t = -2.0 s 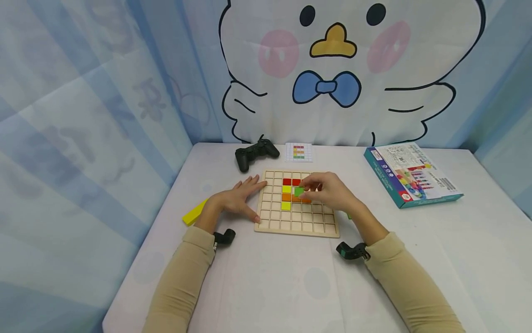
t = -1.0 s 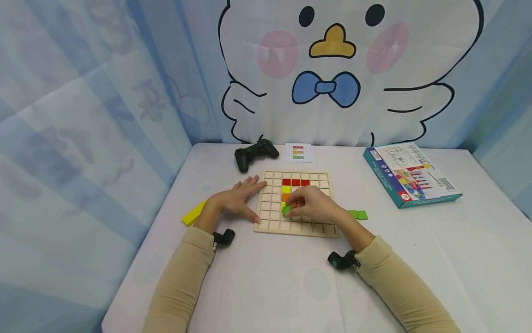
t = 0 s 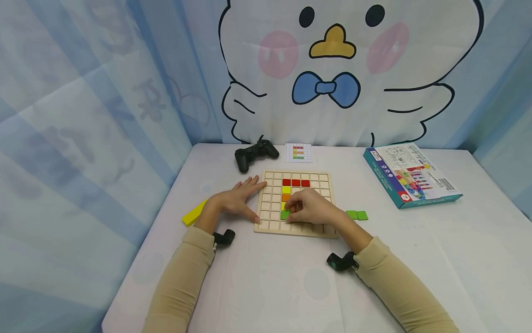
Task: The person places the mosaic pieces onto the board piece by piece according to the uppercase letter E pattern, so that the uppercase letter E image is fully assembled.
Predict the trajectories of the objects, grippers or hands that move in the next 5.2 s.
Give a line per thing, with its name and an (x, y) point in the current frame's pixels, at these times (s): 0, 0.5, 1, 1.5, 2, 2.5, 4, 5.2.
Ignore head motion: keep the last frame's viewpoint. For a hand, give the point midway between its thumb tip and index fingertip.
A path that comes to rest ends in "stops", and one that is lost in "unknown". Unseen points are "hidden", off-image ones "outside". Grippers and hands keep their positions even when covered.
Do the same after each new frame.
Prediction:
green square mosaic tile: (352, 215) (352, 215) (352, 215) (352, 215) (352, 215) (352, 215) (345, 207) (313, 192)
right hand: (287, 214) (299, 197) (316, 188) (329, 187) (339, 194) (348, 210) (344, 206) (316, 193)

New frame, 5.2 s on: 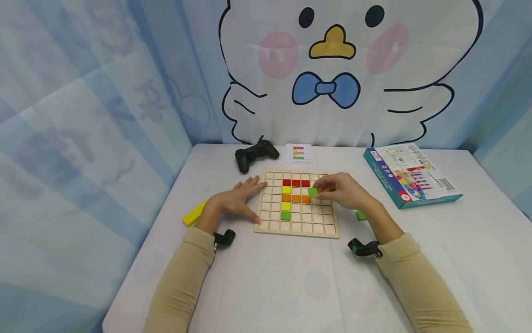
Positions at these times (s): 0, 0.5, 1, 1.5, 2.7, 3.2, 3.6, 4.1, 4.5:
green square mosaic tile: (313, 192) (303, 195) (296, 200) (294, 208) (296, 216) stops
right hand: (316, 193) (305, 196) (299, 203) (296, 210) (300, 215) (315, 197) (331, 194) (349, 196) (357, 211)

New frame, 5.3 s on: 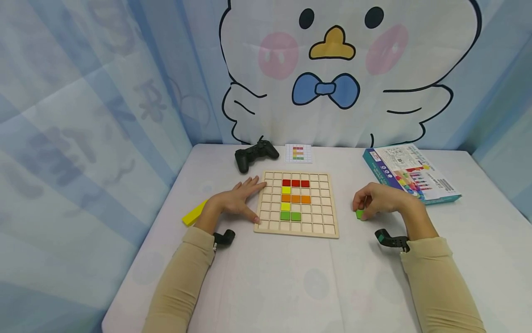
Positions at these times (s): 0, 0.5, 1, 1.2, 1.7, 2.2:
green square mosaic tile: (360, 214) (358, 212) (354, 206) (347, 201) (335, 196) hidden
right hand: (358, 215) (356, 212) (351, 205) (347, 200) (337, 195) unknown

